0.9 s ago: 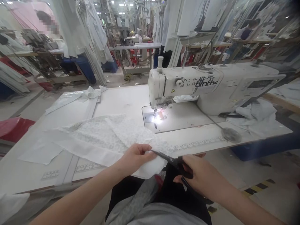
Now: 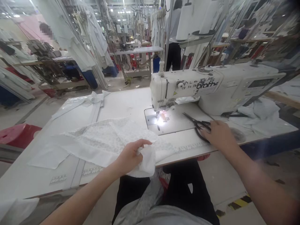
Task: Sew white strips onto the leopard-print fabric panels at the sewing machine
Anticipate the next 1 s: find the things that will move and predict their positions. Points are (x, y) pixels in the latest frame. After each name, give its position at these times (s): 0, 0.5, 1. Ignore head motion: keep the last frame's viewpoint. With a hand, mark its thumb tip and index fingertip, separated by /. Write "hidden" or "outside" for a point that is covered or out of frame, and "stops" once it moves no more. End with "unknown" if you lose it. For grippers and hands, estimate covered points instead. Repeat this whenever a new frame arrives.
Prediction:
black scissors: (199, 126) (205, 126) (205, 126)
leopard-print fabric panel: (101, 142) (102, 142) (110, 155)
left hand: (141, 157)/(150, 146) (154, 151)/(157, 139) (175, 180)/(172, 175)
right hand: (200, 129)/(204, 126) (162, 152)/(167, 154) (171, 177)/(175, 169)

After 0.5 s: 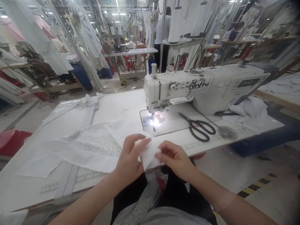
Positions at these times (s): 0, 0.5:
leopard-print fabric panel: (94, 147) (101, 160)
left hand: (148, 154)/(151, 141) (167, 183)/(165, 178)
right hand: (156, 154)/(161, 155) (164, 180)/(168, 171)

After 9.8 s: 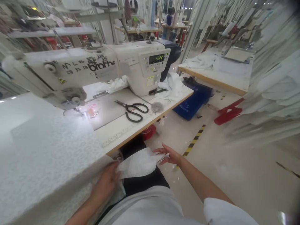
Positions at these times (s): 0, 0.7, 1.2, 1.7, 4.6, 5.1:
leopard-print fabric panel: (47, 153) (47, 153) (47, 153) (47, 153) (21, 153) (19, 153)
white fabric strip: (140, 162) (146, 162) (147, 162) (141, 158) (87, 153) (87, 153)
left hand: (121, 170)/(121, 164) (134, 163)/(134, 165) (131, 181)/(134, 186) (136, 173)/(135, 166) (81, 133)/(84, 124) (80, 133)/(83, 126)
right hand: (160, 142)/(153, 153) (162, 150)/(161, 151) (168, 146)/(168, 147) (157, 148)/(153, 147) unknown

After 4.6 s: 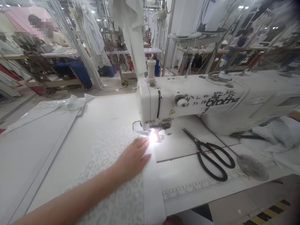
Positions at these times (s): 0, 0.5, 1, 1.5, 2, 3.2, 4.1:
leopard-print fabric panel: (112, 169) (112, 169) (109, 176) (114, 179) (115, 174) (102, 189) (106, 172)
white fabric strip: (153, 187) (153, 188) (151, 185) (155, 190) (154, 190) (152, 201) (149, 183)
left hand: (150, 154)/(152, 142) (149, 155)/(152, 145) (148, 143)/(149, 134) (116, 156)/(113, 143) (118, 152)/(116, 139) (149, 202)/(155, 177) (147, 161)/(150, 144)

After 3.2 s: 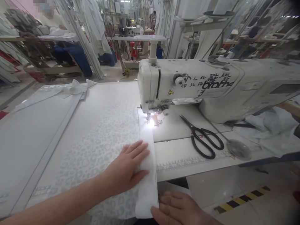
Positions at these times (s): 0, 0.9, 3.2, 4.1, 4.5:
leopard-print fabric panel: (105, 156) (109, 144) (92, 155) stops
white fabric strip: (148, 169) (146, 157) stops
left hand: (145, 170)/(151, 153) (145, 140)/(148, 126) (136, 112)/(139, 115) (139, 134)/(138, 139) (133, 133)/(131, 138)
right hand: (159, 214)/(153, 212) (154, 155)/(151, 162) (161, 186)/(158, 193) (147, 121)/(143, 124) (139, 112)/(138, 117)

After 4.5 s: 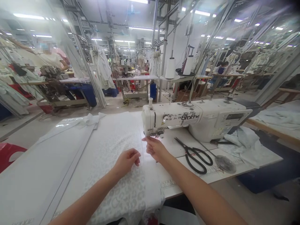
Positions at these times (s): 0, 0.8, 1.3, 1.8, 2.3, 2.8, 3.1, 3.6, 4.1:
left hand: (141, 153)/(139, 158) (143, 152)/(151, 148) (153, 135)/(154, 125) (153, 132)/(152, 137) (151, 132)/(150, 139) (159, 149)/(160, 151) (143, 146)/(143, 146) (155, 162)/(157, 165) (149, 152)/(150, 157)
right hand: (145, 136)/(144, 140) (156, 162)/(152, 167) (158, 165)/(153, 169) (159, 165)/(153, 170) (160, 168)/(156, 175) (164, 181)/(161, 191) (163, 142)/(160, 146) (168, 174)/(166, 184) (199, 161)/(198, 155)

